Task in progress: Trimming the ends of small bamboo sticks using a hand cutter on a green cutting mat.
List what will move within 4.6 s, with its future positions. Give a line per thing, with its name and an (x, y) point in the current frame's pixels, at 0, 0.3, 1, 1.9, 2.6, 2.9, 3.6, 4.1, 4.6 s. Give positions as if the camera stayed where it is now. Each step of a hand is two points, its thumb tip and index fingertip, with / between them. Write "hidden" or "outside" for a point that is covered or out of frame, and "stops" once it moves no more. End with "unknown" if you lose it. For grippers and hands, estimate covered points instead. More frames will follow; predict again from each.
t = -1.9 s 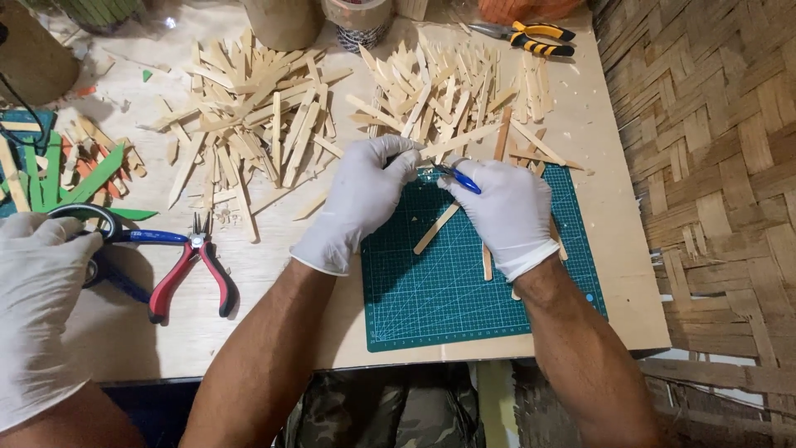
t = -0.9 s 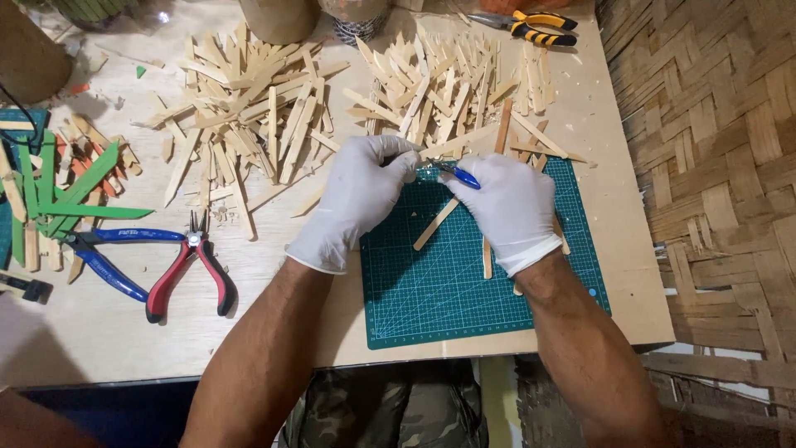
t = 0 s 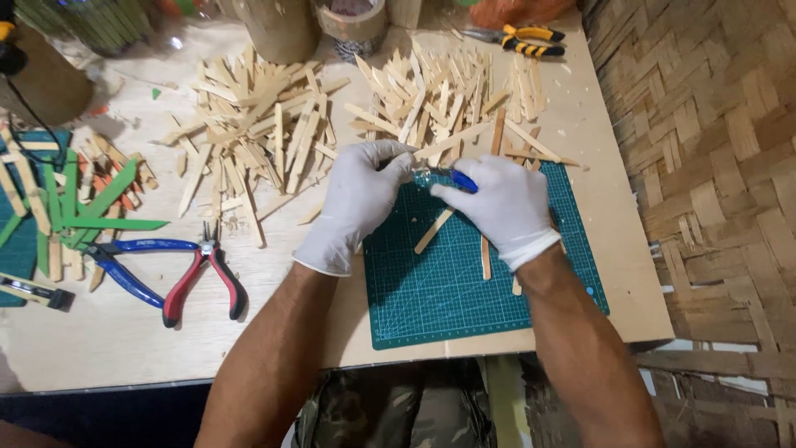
blue-handled hand cutter: (460, 179) (523, 132) (539, 126) (529, 140) (497, 150) (474, 158) (498, 162) (505, 156) (455, 171)
pale pointed bamboo stick: (423, 165) (454, 143) (468, 165) (483, 174) (442, 183) (424, 158) (457, 186) (459, 181) (426, 133)
pale pointed bamboo stick: (425, 165) (457, 143) (470, 165) (485, 174) (444, 183) (426, 158) (458, 186) (460, 181) (428, 133)
left hand: (413, 157)/(418, 159) (421, 158)/(428, 156) (450, 187)/(456, 183) (467, 204)/(471, 221) (453, 175)/(450, 175) (414, 130)/(416, 142) (441, 183)/(450, 176) (441, 186)/(442, 191) (410, 135)/(419, 150)
right hand: (436, 181)/(457, 178) (481, 132)/(488, 141) (492, 130)/(497, 143) (483, 153)/(491, 168) (443, 163)/(458, 166) (433, 177)/(443, 171) (471, 191)/(478, 190) (471, 181)/(482, 183) (442, 169)/(447, 158)

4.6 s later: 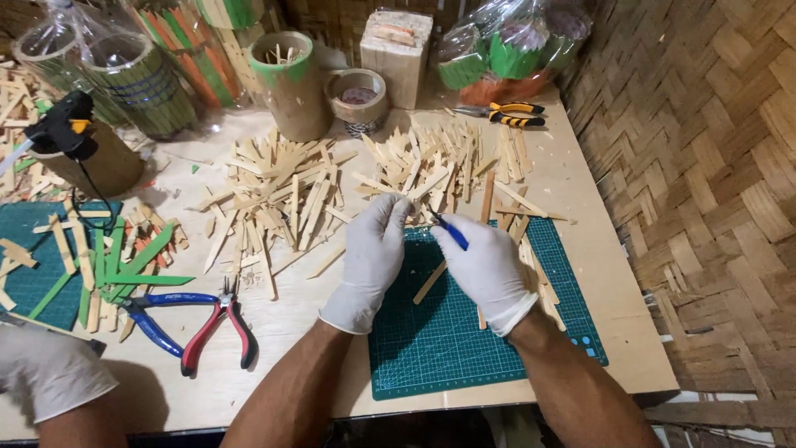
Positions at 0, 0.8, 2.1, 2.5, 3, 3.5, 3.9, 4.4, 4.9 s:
blue-handled hand cutter: (449, 229) (509, 197) (511, 195) (510, 195) (450, 229) (450, 231) (449, 233) (448, 233) (455, 227)
pale pointed bamboo stick: (420, 197) (462, 214) (456, 219) (456, 216) (423, 207) stops
pale pointed bamboo stick: (422, 197) (464, 214) (458, 219) (457, 216) (424, 207) stops
left hand: (406, 199)/(414, 211) (449, 231)/(453, 240) (446, 225)/(454, 236) (439, 229)/(451, 238) (412, 206)/(426, 221) (415, 207)/(430, 220) (418, 213)/(431, 227) (415, 215)/(429, 228) (413, 210)/(427, 217)
right hand: (436, 227)/(441, 217) (469, 200)/(475, 193) (464, 202)/(479, 210) (466, 200)/(475, 203) (441, 223)/(442, 243) (442, 228)/(440, 234) (440, 230)/(441, 237) (437, 227)/(453, 243) (443, 221)/(448, 225)

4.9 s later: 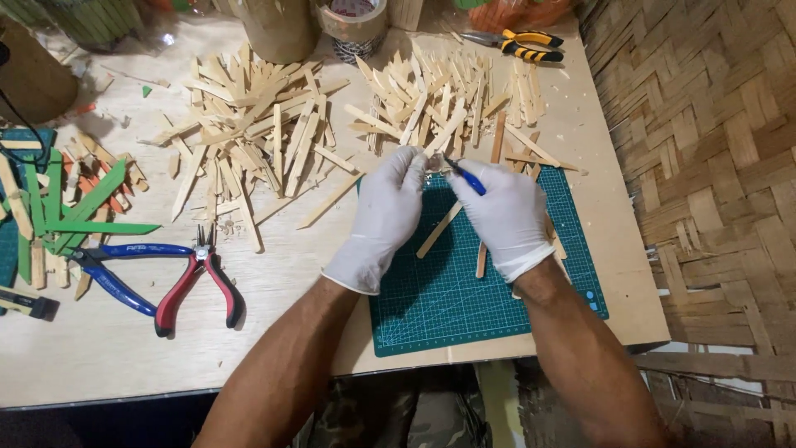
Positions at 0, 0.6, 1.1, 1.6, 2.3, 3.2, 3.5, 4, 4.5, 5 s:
blue-handled hand cutter: (466, 177) (467, 183) (466, 185) (465, 185) (466, 187) (466, 187) (466, 187) (466, 188) (468, 184) (518, 146)
pale pointed bamboo stick: (433, 154) (431, 169) (431, 170) (429, 171) (430, 172) (430, 174) (430, 175) (432, 177) (433, 175) (462, 168)
pale pointed bamboo stick: (434, 154) (434, 169) (434, 170) (432, 171) (433, 172) (432, 174) (432, 175) (433, 177) (434, 175) (463, 168)
left hand: (421, 155)/(436, 164) (422, 170)/(438, 163) (421, 174)/(437, 167) (419, 176)/(435, 170) (419, 178)/(433, 174) (419, 180)/(436, 179) (426, 180)/(435, 179) (424, 179)/(425, 190) (423, 176)/(426, 186) (437, 178)/(441, 186)
right hand: (454, 170)/(458, 173) (454, 183)/(458, 188) (451, 178)/(464, 194) (449, 184)/(457, 194) (453, 185)/(454, 192) (451, 182)/(461, 190) (450, 185)/(468, 197) (447, 183)/(478, 199) (451, 183)/(472, 193) (475, 150)/(485, 154)

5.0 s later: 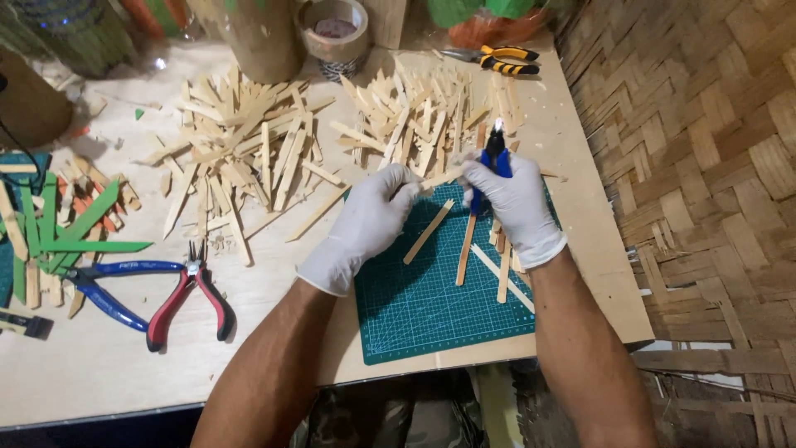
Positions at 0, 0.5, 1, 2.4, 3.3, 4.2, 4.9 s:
blue-handled hand cutter: (494, 156) (519, 143) (495, 154) (467, 168) (467, 169) (469, 170) (484, 159)
pale pointed bamboo stick: (442, 178) (439, 158) (419, 156) (409, 138) (423, 141) (394, 132) (399, 168)
pale pointed bamboo stick: (443, 178) (441, 158) (421, 156) (410, 138) (427, 141) (429, 152) (450, 143)
left hand: (418, 188)/(423, 195) (399, 139)/(413, 175) (420, 155)/(420, 147) (428, 167)/(420, 159) (423, 177)/(419, 157) (422, 168)/(421, 161) (412, 169)/(395, 141)
right hand: (454, 161)/(463, 164) (477, 144)/(487, 146) (455, 151)/(461, 159) (427, 182)/(433, 169) (420, 186)/(429, 169) (427, 184)/(436, 185) (441, 172)/(451, 167)

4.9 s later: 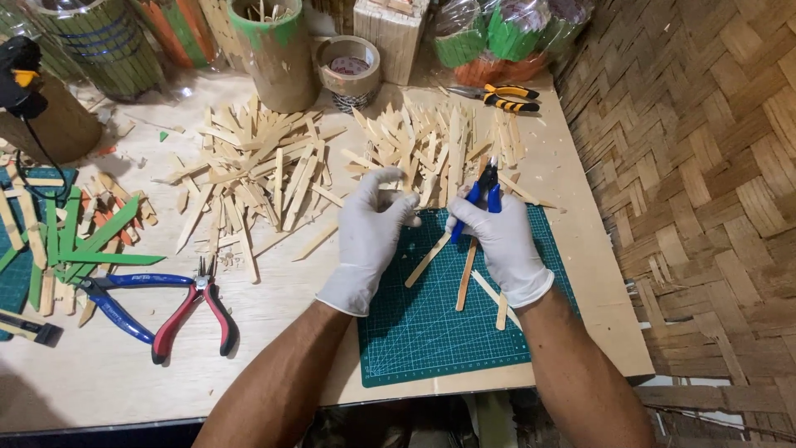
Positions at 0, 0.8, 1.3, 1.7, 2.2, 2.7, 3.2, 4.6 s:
blue-handled hand cutter: (485, 190) (486, 189) (505, 182) (478, 166) (495, 204) (574, 258) (510, 236) (540, 278)
pale pointed bamboo stick: (404, 195) (433, 176) (413, 170) (386, 157) (403, 164) (408, 175) (440, 202) (433, 185)
pale pointed bamboo stick: (454, 174) (458, 177) (470, 188) (452, 186) (460, 157) stops
left hand: (417, 197)/(401, 170) (437, 213)/(436, 214) (428, 196)/(431, 202) (393, 182)/(395, 187) (407, 195)/(401, 174) (405, 202)/(413, 199) (431, 217)/(441, 223) (438, 207)/(446, 208)
right hand: (444, 201)/(454, 196) (445, 194)/(456, 198) (470, 186)/(477, 192) (450, 186)/(457, 187) (475, 224)/(485, 235) (547, 262)/(553, 275) (496, 253)/(510, 242) (515, 292)/(528, 292)

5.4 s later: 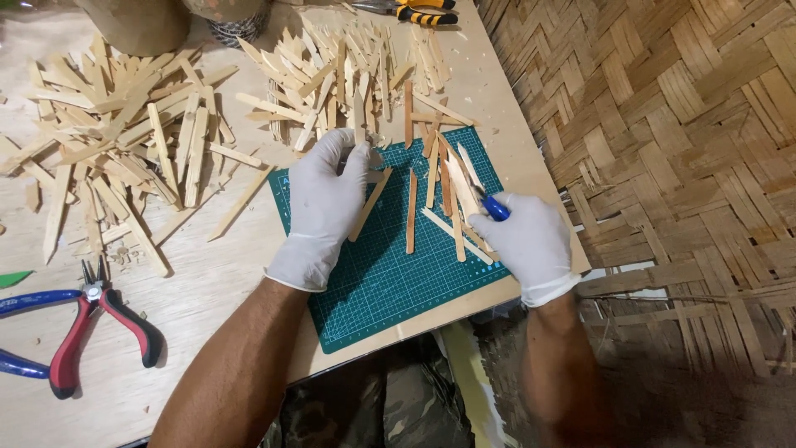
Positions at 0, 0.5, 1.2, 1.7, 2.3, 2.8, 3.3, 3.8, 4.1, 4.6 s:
blue-handled hand cutter: (491, 205) (515, 199) (373, 135) (378, 144) (381, 141) (376, 142) (377, 152) (380, 147) (386, 153) (389, 136)
pale pointed bamboo stick: (359, 121) (361, 120) (328, 113) (343, 123) (336, 122) (316, 112) (321, 138) (305, 132) (305, 128) (316, 132)
flat light bamboo stick: (465, 189) (494, 180) (341, 118) (344, 126) (338, 124) (320, 117) (327, 143) (314, 137) (314, 131) (323, 134)
left hand: (365, 147)/(373, 146) (367, 149)/(376, 149) (345, 133)/(336, 112) (356, 145)/(361, 121) (348, 127)/(357, 123) (337, 120)/(347, 124) (305, 103)/(315, 105) (283, 94)/(296, 103) (272, 96)/(286, 105) (270, 105)/(284, 108)
right hand: (471, 221)/(482, 223) (486, 213)/(497, 221) (361, 158)/(377, 164) (356, 166)/(377, 175) (355, 157)/(377, 174) (338, 159)/(353, 167) (348, 165)/(364, 175) (338, 161)/(348, 150) (345, 155)/(355, 145) (343, 149)/(354, 146)

